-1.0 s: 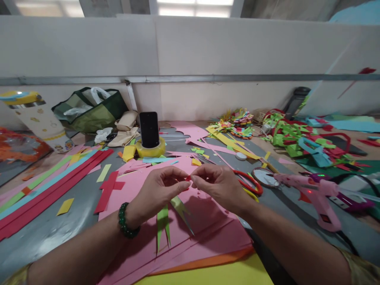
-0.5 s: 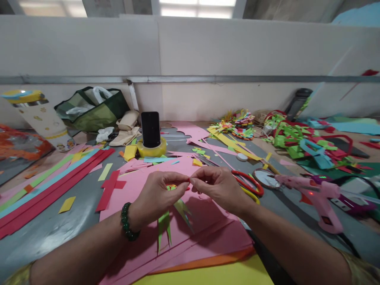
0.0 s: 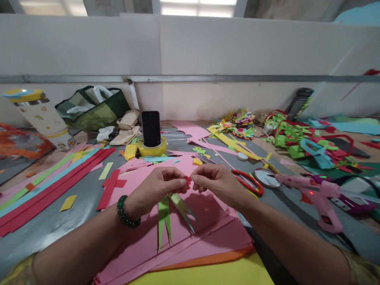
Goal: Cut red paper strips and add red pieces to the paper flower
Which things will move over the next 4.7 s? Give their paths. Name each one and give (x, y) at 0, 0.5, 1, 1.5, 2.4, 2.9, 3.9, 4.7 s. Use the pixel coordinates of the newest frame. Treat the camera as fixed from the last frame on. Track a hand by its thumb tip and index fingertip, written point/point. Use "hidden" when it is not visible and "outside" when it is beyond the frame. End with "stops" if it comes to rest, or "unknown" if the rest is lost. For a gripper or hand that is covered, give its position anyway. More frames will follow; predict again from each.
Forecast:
small red paper cutout: (188, 181) (161, 153) (153, 193) (147, 195) (120, 135) (95, 127) (136, 188) hidden
paper flower with green ribbon tails: (170, 199) (170, 199) (170, 199) (170, 199) (170, 199) (170, 199) (170, 199) (165, 188)
yellow-handled scissors: (249, 192) (249, 192) (249, 192) (249, 192) (233, 192) (234, 191) (247, 201) (247, 201)
left hand: (192, 182)/(189, 185) (167, 154)/(164, 159) (151, 195)/(157, 200) (147, 196)/(147, 201) (126, 142)/(125, 142) (101, 127)/(99, 126) (139, 189)/(138, 189) (167, 186)/(169, 174)
right hand: (190, 176)/(191, 183) (190, 174)/(190, 176) (176, 181)/(179, 188) (191, 254)/(192, 256) (229, 194)/(221, 192) (232, 175)/(231, 180) (216, 164)/(220, 170) (205, 162)/(200, 159)

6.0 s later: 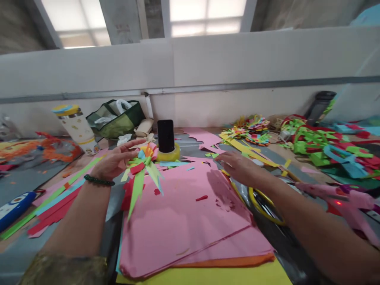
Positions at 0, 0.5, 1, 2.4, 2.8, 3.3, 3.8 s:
paper flower with green ribbon tails: hidden (159, 168) (186, 206) stops
stack of pink paper sheets: (187, 214) (187, 214) (187, 214) (193, 218) (199, 220) (194, 223) (192, 221)
right hand: (221, 165)/(213, 162) (209, 190)/(198, 195) (210, 171)/(202, 172) (225, 178)/(214, 181) (228, 186)/(216, 185) (224, 185)/(216, 186) (221, 180)/(212, 183)

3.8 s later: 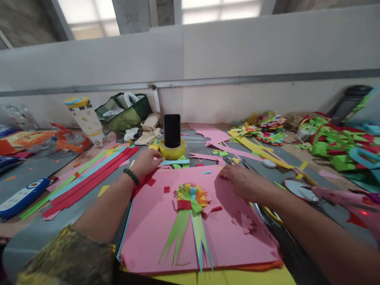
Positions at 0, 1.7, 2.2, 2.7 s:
short light blue paper strip: (175, 162) (152, 162) (151, 161) (149, 160)
left hand: (164, 159)/(163, 159) (147, 153)/(148, 155) (182, 152)/(177, 156) (109, 165)/(107, 160)
right hand: (228, 178)/(218, 181) (233, 182)/(232, 190) (230, 177)/(227, 184) (228, 172)/(226, 181)

